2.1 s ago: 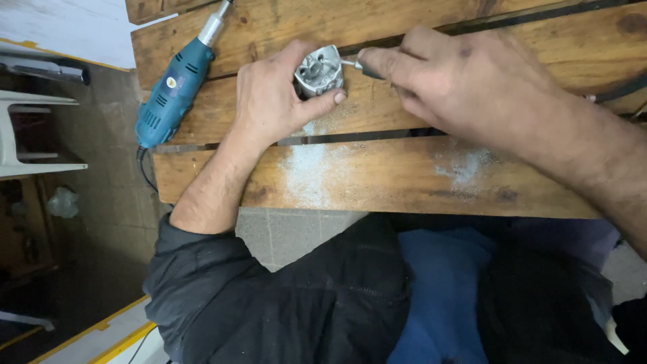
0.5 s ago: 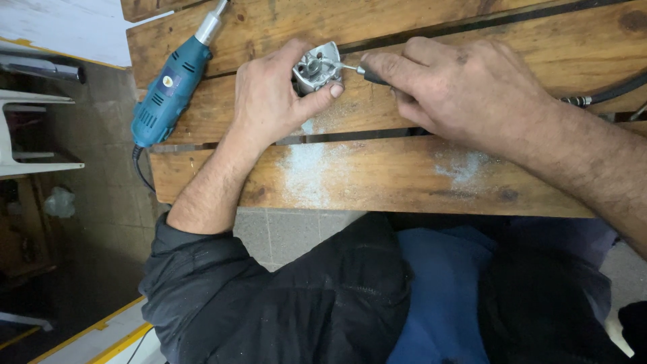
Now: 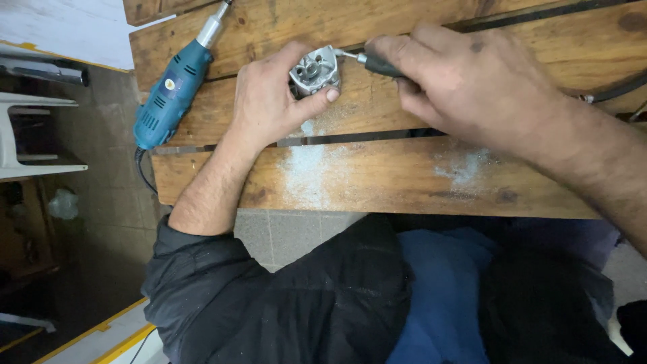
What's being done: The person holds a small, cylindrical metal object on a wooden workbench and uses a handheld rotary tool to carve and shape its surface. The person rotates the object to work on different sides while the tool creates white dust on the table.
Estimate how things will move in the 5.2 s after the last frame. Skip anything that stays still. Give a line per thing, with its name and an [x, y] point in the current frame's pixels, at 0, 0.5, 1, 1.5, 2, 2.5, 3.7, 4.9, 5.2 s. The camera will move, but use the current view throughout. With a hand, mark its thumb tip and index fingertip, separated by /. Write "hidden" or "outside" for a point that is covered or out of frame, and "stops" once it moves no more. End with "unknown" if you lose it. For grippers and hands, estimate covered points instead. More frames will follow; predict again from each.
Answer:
black flex-shaft rotary handpiece: [382, 66] [381, 68] [377, 79] [375, 79] [375, 79] [375, 77] [374, 81] [371, 87] [373, 79]
right hand: [402, 92]/[382, 40] [401, 95]/[387, 44] [395, 97]/[380, 56] [393, 97]/[378, 57] [395, 97]/[378, 58] [394, 100]/[378, 56] [394, 102]/[379, 61] [390, 96]/[376, 65] [393, 95]/[379, 57]

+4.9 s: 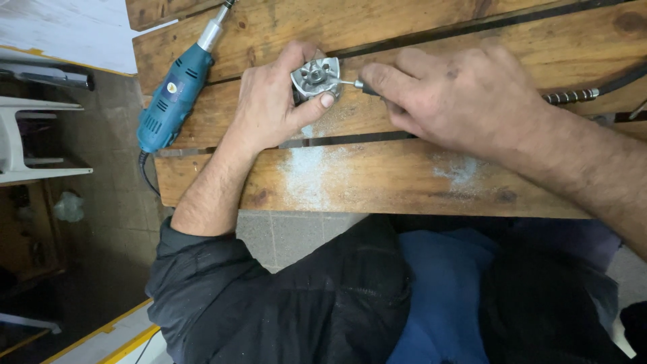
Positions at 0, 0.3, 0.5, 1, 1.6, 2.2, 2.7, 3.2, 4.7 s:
left hand: [334, 98]/[315, 54] [336, 101]/[318, 58] [336, 100]/[317, 58] [339, 102]/[318, 61] [339, 101]/[319, 59] [341, 102]/[320, 59] [342, 103]/[320, 58] [341, 105]/[326, 63] [340, 99]/[321, 57]
right hand: [389, 98]/[375, 67] [392, 97]/[378, 59] [395, 102]/[379, 63] [392, 106]/[380, 64] [399, 96]/[383, 56] [395, 109]/[384, 67] [395, 118]/[384, 69] [401, 116]/[382, 72] [396, 117]/[378, 70]

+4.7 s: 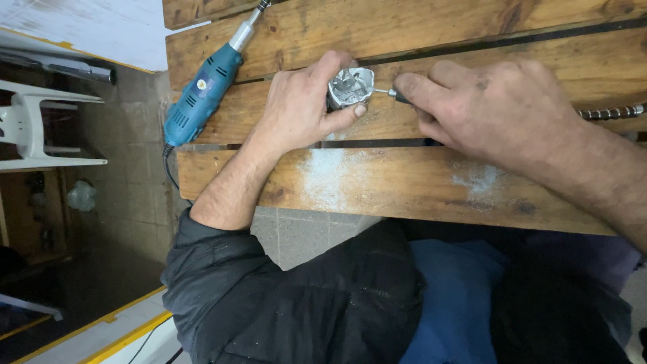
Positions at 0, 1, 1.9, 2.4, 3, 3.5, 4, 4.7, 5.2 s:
black flex-shaft rotary handpiece: [403, 97] [402, 101] [426, 80] [422, 88] [412, 93] [410, 98] [411, 101] stops
left hand: [365, 106]/[348, 64] [365, 109]/[347, 64] [353, 101]/[334, 54] [368, 118]/[358, 61] stops
right hand: [420, 125]/[406, 80] [420, 124]/[408, 82] [432, 107]/[431, 58] [428, 101]/[426, 66] [418, 105]/[414, 70] [417, 109]/[415, 78] [415, 114]/[413, 81] stops

